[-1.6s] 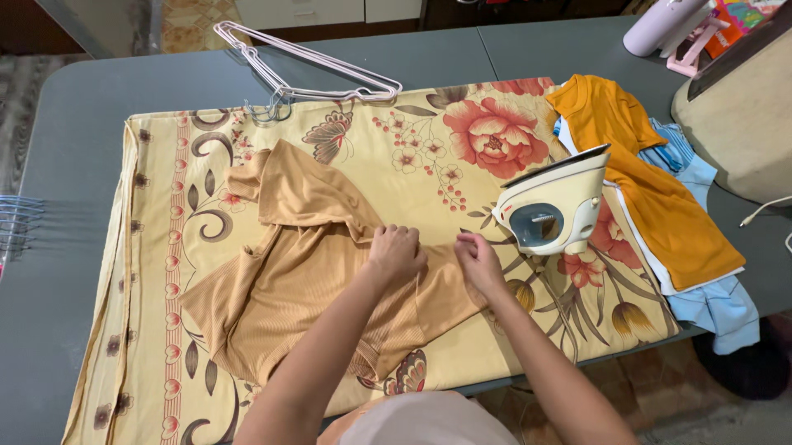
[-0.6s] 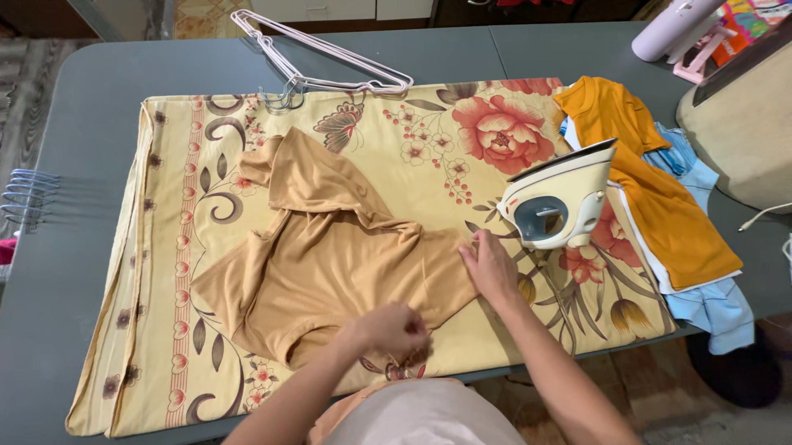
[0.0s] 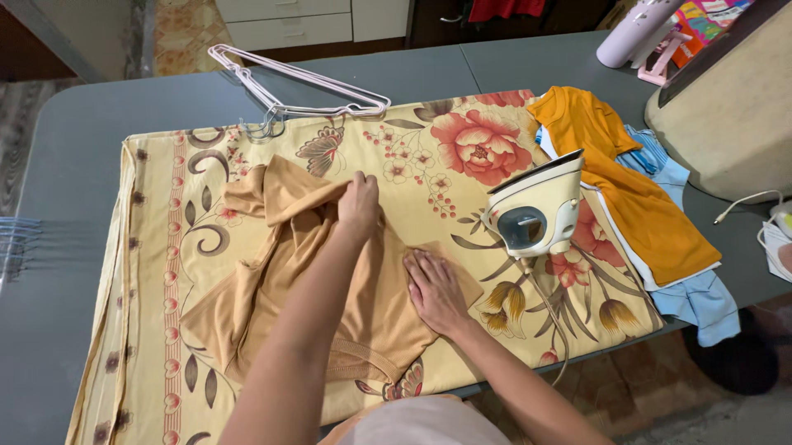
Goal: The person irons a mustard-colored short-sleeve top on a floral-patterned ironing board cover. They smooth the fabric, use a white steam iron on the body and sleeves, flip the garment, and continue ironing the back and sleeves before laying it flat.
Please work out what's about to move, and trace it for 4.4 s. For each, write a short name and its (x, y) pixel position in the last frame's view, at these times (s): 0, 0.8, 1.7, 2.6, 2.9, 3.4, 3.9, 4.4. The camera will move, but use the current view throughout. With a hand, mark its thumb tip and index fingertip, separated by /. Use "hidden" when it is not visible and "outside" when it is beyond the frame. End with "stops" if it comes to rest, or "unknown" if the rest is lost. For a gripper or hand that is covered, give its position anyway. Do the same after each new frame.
mustard short-sleeve top: (322, 278) (319, 273) (310, 264) stops
white steam iron: (536, 210) (536, 210) (532, 204) (432, 279) (436, 332) (437, 347) (418, 303) (409, 264)
left hand: (372, 207)/(370, 187) (430, 295)/(406, 253) (466, 332)/(465, 285) (353, 283)/(343, 264) (336, 279)/(333, 264) (341, 273)/(334, 276) (337, 273)/(331, 263) (336, 275)/(329, 263)
right hand: (411, 283)/(408, 256) (431, 234)/(438, 238) (510, 244)/(544, 227) (433, 262)/(456, 250) (443, 319)/(465, 307) (450, 340)/(467, 316) (431, 294)/(447, 277) (419, 254)/(437, 239)

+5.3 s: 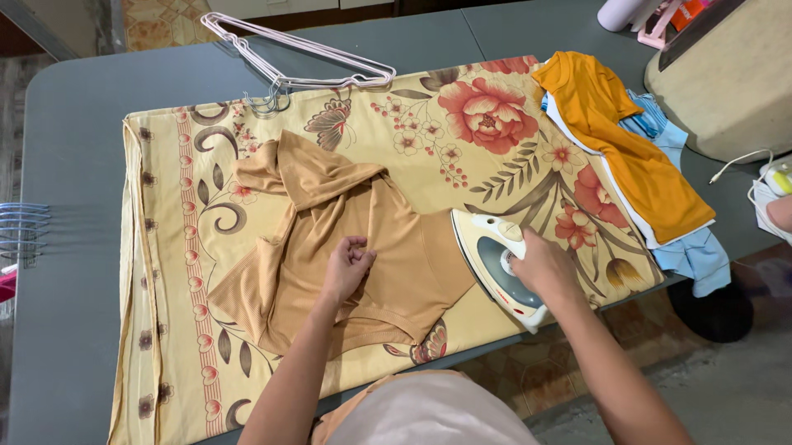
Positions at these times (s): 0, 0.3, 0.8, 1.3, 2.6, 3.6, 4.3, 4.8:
white steam iron: (499, 266) (479, 231) (476, 282) (483, 307) (464, 276) (484, 253) (462, 267) (489, 314)
right hand: (512, 259)/(522, 243) (486, 221)/(497, 204) (489, 272)/(501, 258) (496, 302)/(506, 284) (477, 269)/(488, 253) (496, 241)/(505, 224) (470, 257)/(486, 242) (504, 312)/(510, 283)

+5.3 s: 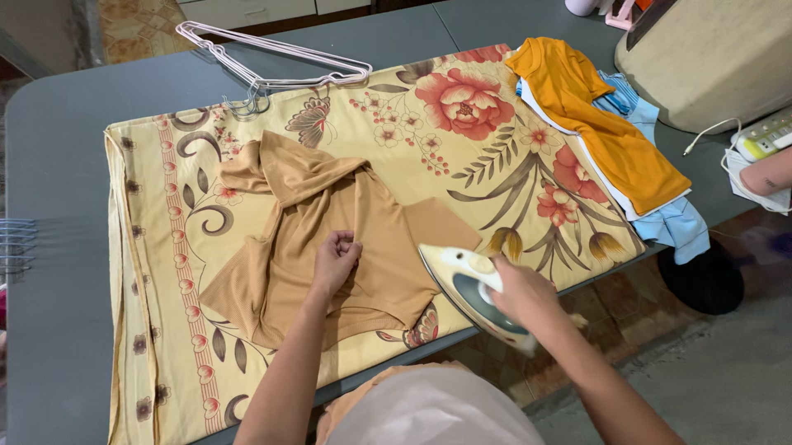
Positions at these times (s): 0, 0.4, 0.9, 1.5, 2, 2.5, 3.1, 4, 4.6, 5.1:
mustard short-sleeve top: (324, 237) (324, 237) (324, 237) (324, 237) (324, 237) (324, 237) (324, 237) (336, 230) (384, 255) (369, 250)
white steam iron: (475, 294) (446, 246) (473, 240) (462, 276) (443, 255) (519, 276) (525, 130) (527, 143) stops
left hand: (359, 243)/(354, 236) (360, 242)/(355, 235) (360, 244)/(355, 238) (360, 239)/(356, 233) (359, 242)/(355, 237) (361, 243)/(356, 237) (422, 293)/(401, 262) (369, 266)/(376, 242) (387, 217)/(381, 216) (366, 215)/(350, 197)
right hand: (486, 287)/(497, 268) (459, 236)/(472, 218) (487, 233)/(495, 215) (475, 271)/(485, 253) (451, 246)/(463, 226) (534, 265)/(539, 239) (529, 149)/(540, 145) (488, 236)/(483, 227) (509, 212)/(504, 208) (477, 237)/(500, 213)

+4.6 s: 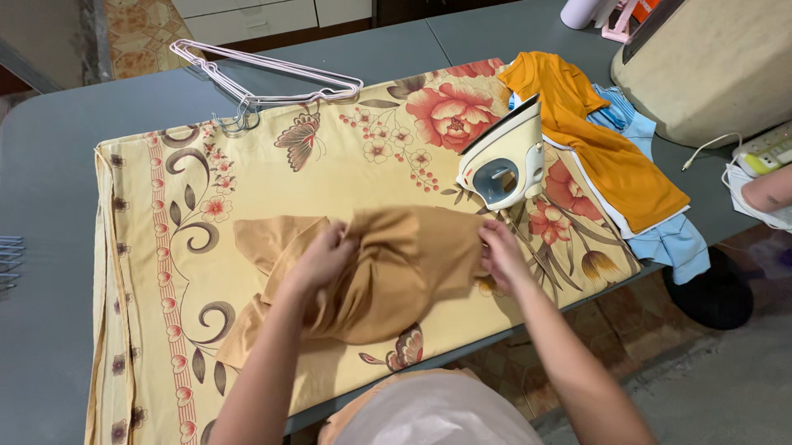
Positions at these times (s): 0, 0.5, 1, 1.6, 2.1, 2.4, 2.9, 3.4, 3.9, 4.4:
mustard short-sleeve top: (359, 274) (345, 269) (327, 271) (309, 275) stops
white steam iron: (502, 163) (502, 163) (483, 158) (428, 249) (423, 267) (430, 293) (427, 289) (429, 286) (425, 281) (419, 258)
left hand: (356, 239)/(352, 236) (339, 234)/(322, 216) (406, 306)/(406, 295) (394, 265)/(387, 267) (361, 251)/(354, 226) stops
right hand: (485, 232)/(482, 227) (455, 256)/(478, 232) (487, 194)/(498, 185) (429, 241)/(443, 227) (424, 258)/(442, 246) (437, 293)/(452, 278) (431, 284)/(446, 266) (440, 283)/(442, 267) (435, 280)/(437, 263) (426, 250)/(444, 232)

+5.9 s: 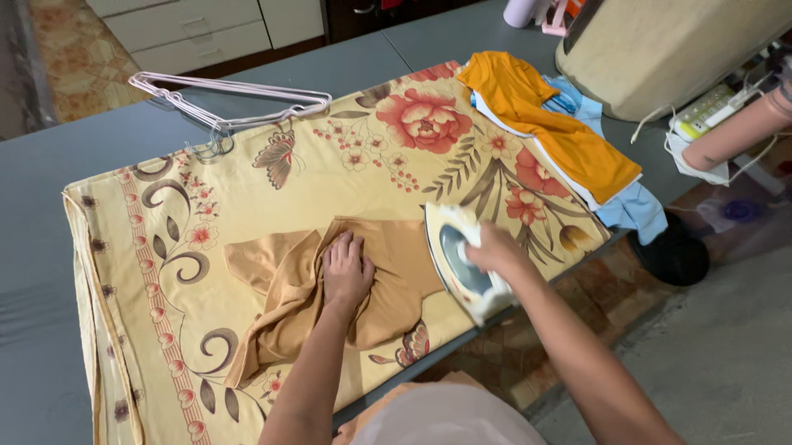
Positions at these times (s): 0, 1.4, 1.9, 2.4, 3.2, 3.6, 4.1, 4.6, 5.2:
mustard short-sleeve top: (324, 287) (324, 287) (324, 287) (324, 287) (352, 283) (349, 282) (317, 331) (309, 330) (305, 250)
white steam iron: (465, 260) (447, 289) (444, 295) (448, 252) (527, 127) (523, 159) (523, 173) stops
left hand: (367, 257)/(359, 237) (363, 258)/(355, 239) (363, 258)/(355, 239) (363, 258)/(355, 239) (395, 221)/(383, 222) (391, 231)/(381, 238) (290, 380)/(290, 360) (323, 351)/(320, 338) (196, 341)/(182, 327)
right hand: (470, 249)/(481, 239) (450, 281)/(462, 264) (451, 290)/(463, 274) (450, 240)/(462, 225) (529, 160)/(547, 143) (519, 192)/(538, 184) (391, 254)/(390, 244) (297, 275)/(298, 268) (449, 210)/(444, 196)

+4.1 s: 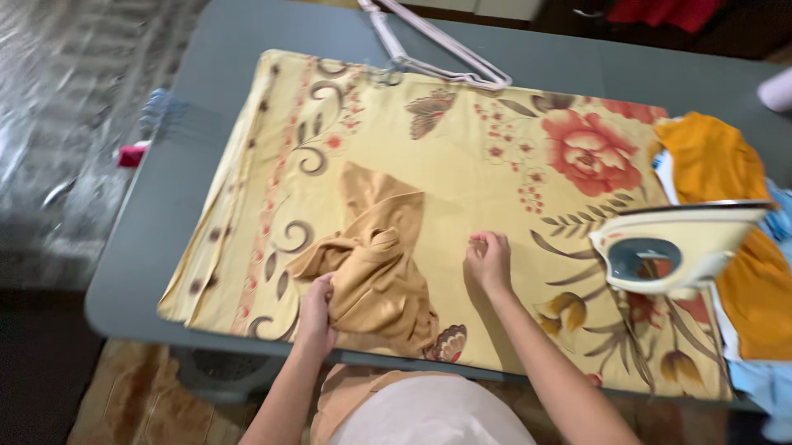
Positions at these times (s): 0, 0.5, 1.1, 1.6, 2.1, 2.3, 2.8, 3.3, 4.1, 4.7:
mustard short-sleeve top: (374, 266) (371, 260) (408, 194) (409, 201) (416, 232) (421, 222) (411, 147) (404, 209) (407, 228) (399, 226)
left hand: (332, 288)/(341, 273) (369, 284)/(373, 273) (287, 211)/(284, 195) (315, 272)/(292, 236) (303, 293)/(270, 253) (332, 250)/(329, 222) (258, 171)/(248, 127) (299, 290)/(296, 268) (283, 244)/(245, 230) (280, 263)/(245, 242)
right hand: (472, 246)/(476, 236) (386, 211)/(388, 206) (557, 241)/(561, 225) (448, 248)/(469, 220) (553, 325)/(556, 319) (527, 267)/(528, 262) (589, 181)/(607, 150) (524, 288)/(534, 270) (538, 298)/(551, 283) (519, 285)/(529, 261)

